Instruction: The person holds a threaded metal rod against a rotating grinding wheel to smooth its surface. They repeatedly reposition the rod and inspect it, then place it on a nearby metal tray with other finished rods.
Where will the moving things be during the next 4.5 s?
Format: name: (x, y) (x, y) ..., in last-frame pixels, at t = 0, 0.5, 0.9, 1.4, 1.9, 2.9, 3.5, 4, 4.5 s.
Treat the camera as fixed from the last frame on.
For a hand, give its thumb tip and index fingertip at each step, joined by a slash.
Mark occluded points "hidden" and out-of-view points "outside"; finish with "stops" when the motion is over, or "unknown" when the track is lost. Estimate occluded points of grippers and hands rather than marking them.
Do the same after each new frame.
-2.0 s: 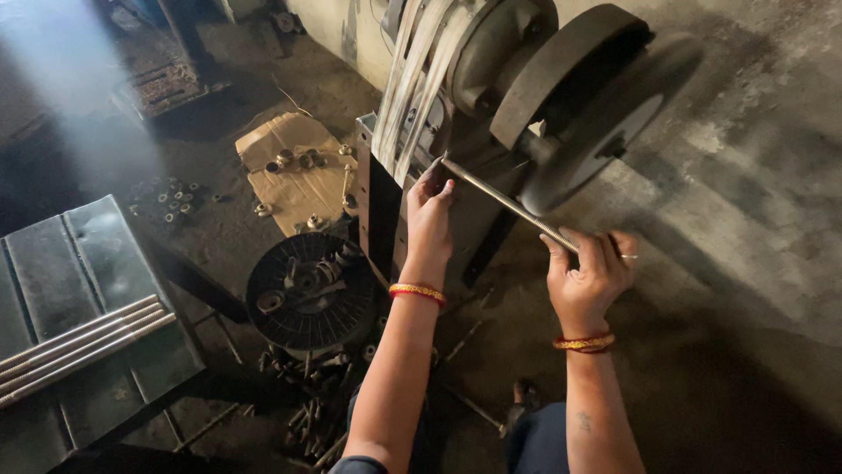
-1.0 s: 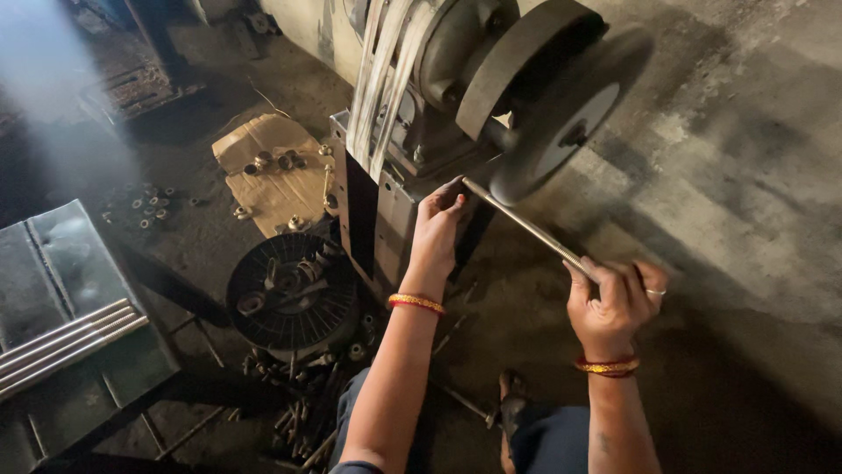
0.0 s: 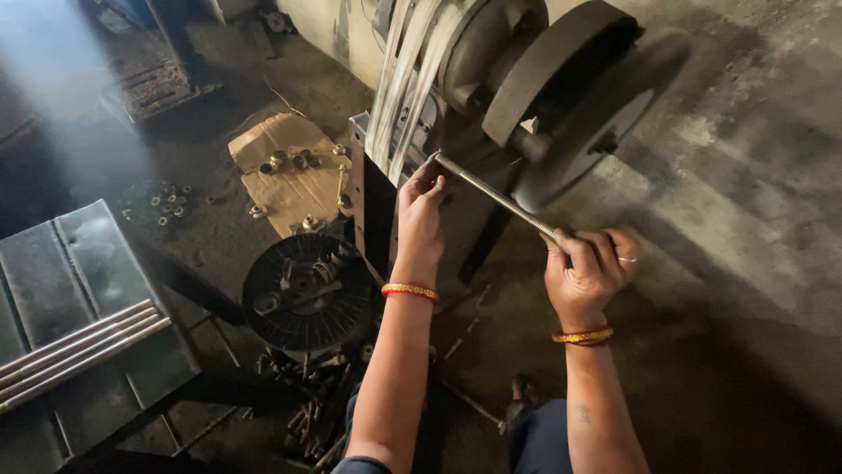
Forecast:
threaded metal rod: (518, 211) (549, 241) (562, 250) (568, 260) (572, 251) (570, 253) (560, 244) (574, 253) (558, 238)
left hand: (444, 176)/(444, 155) (465, 186)/(467, 185) (477, 189)/(477, 197) (521, 249)/(533, 256) (546, 225)/(563, 233) (542, 227)/(558, 234) (531, 221)/(547, 230) (552, 227)/(559, 246) (532, 214)/(551, 225)
right hand: (544, 228)/(558, 235) (595, 277)/(611, 266) (599, 281)/(625, 267) (597, 285)/(613, 280) (599, 278)/(614, 273) (599, 283)/(618, 277) (589, 276)/(607, 270) (610, 285)/(621, 286) (582, 263)/(603, 263)

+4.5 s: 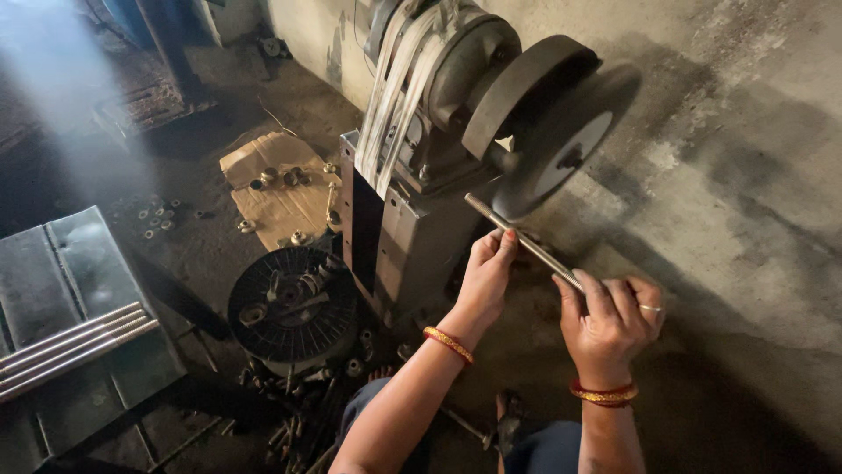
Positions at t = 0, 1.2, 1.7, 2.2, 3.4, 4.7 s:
threaded metal rod: (537, 250) (576, 240) (533, 188) (569, 236) (564, 258) (567, 267)
left hand: (512, 228)/(531, 239) (571, 227)/(579, 241) (573, 226)/(577, 230) (556, 215)/(563, 224) (558, 240)/(565, 253) (565, 250)/(565, 261)

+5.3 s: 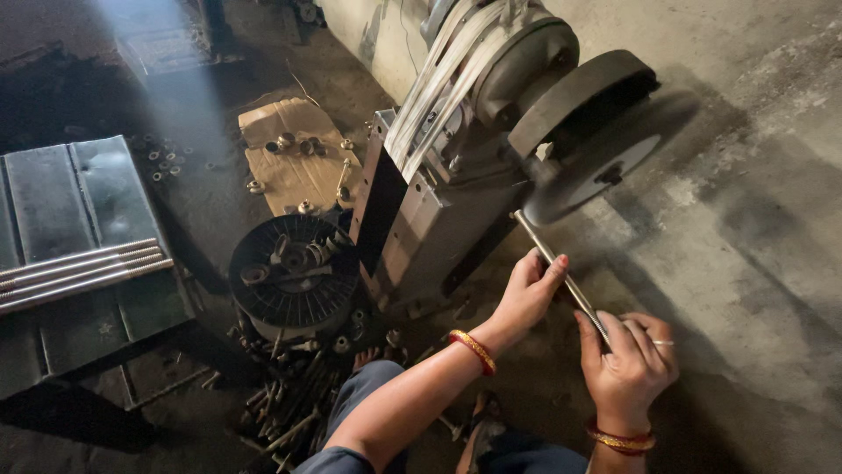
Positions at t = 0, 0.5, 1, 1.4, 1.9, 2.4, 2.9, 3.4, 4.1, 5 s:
threaded metal rod: (566, 278) (565, 286) (533, 291) (523, 292) (516, 297) (521, 306) (526, 301) (525, 302) (528, 304) (548, 298)
left hand: (566, 258)/(562, 268) (566, 268)/(562, 275) (526, 270)/(526, 278) (519, 275)/(517, 281) (519, 286)/(515, 287) (523, 285)/(519, 285) (529, 284)/(525, 286) (529, 283)/(528, 276) (528, 286)/(525, 291) (549, 292)/(552, 295)
right hand: (582, 311)/(600, 315) (582, 320)/(604, 318) (553, 325)/(573, 324) (547, 328)/(568, 328) (543, 338)/(555, 336) (528, 348)/(550, 343) (544, 344)/(562, 340) (542, 342)/(550, 344) (546, 344)/(565, 341) (573, 332)/(593, 331)

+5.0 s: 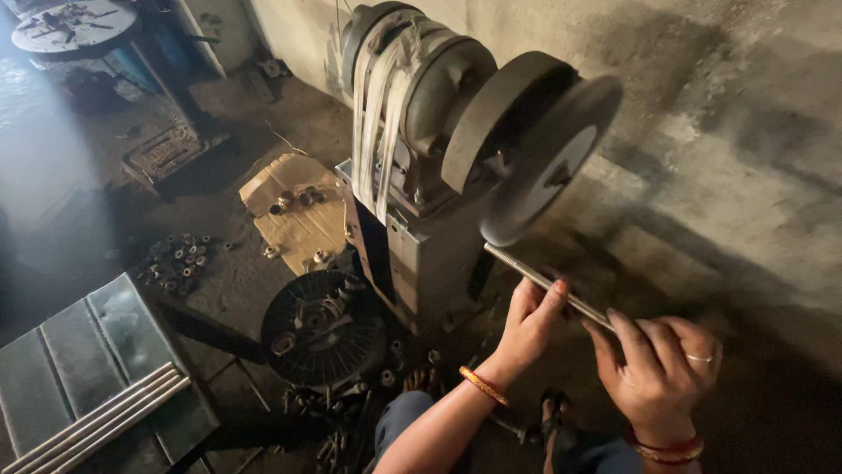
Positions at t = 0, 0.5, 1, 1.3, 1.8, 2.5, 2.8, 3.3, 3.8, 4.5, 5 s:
left hand: (559, 284)/(565, 284) (552, 276)/(554, 276) (560, 283)/(561, 288) (559, 283)/(560, 287) (559, 284)/(560, 292) (561, 285)/(562, 292) (551, 278)/(553, 283) (548, 274)/(549, 280) (551, 275)/(552, 280) (561, 282)/(559, 288) (546, 269)/(545, 275)
right hand: (592, 321)/(613, 315) (586, 312)/(602, 310) (588, 324)/(606, 328) (586, 328)/(604, 329) (583, 330)/(606, 326) (584, 329)/(609, 330) (579, 322)/(597, 322) (573, 322)/(591, 321) (575, 323)/(596, 319) (593, 324)/(610, 318) (570, 316)/(591, 308)

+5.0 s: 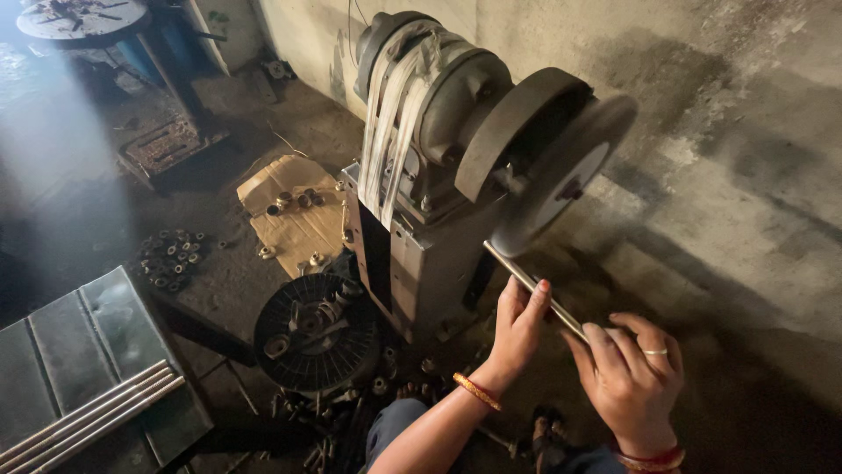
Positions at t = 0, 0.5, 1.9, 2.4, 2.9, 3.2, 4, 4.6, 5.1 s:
left hand: (545, 283)/(544, 289) (549, 285)/(547, 287) (559, 295)/(557, 298) (550, 286)/(548, 287) (554, 287)/(551, 291) (559, 291)/(555, 293) (544, 280)/(542, 283) stops
right hand: (569, 330)/(590, 323) (570, 331)/(592, 325) (586, 340)/(607, 339) (573, 333)/(595, 328) (586, 331)/(600, 333) (589, 333)/(605, 335) (572, 329)/(593, 322) (570, 331)/(589, 317) (576, 329)/(594, 323)

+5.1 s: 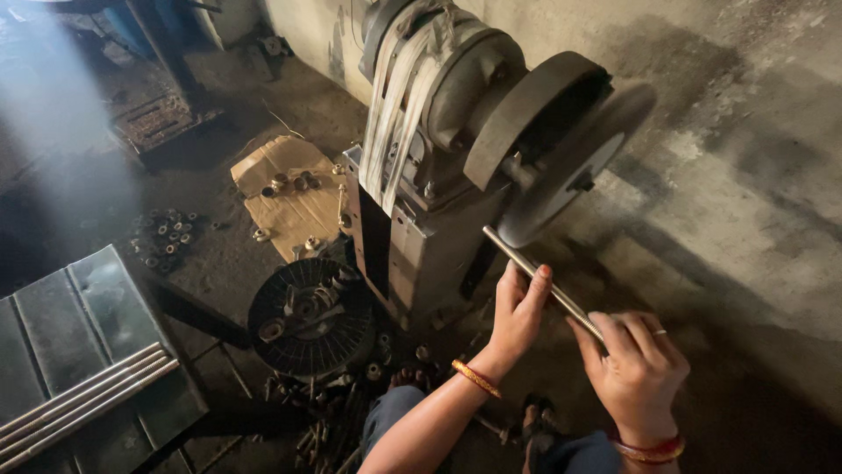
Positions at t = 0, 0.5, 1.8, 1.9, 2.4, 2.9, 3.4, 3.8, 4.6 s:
threaded metal rod: (547, 287) (553, 290) (561, 296) (565, 300) (550, 289) (548, 285) (552, 287) stops
left hand: (546, 270)/(544, 272) (551, 273)/(549, 278) (559, 280)/(557, 283) (563, 284)/(559, 288) (551, 274)/(548, 276) (550, 270)/(545, 276) (555, 273)/(549, 280) stops
right hand: (576, 321)/(594, 316) (578, 328)/(600, 317) (589, 336)/(611, 327) (595, 338)/(616, 329) (580, 323)/(600, 317) (574, 318)/(598, 312) (584, 314)/(599, 312) (582, 319)/(601, 314) (581, 325)/(600, 311)

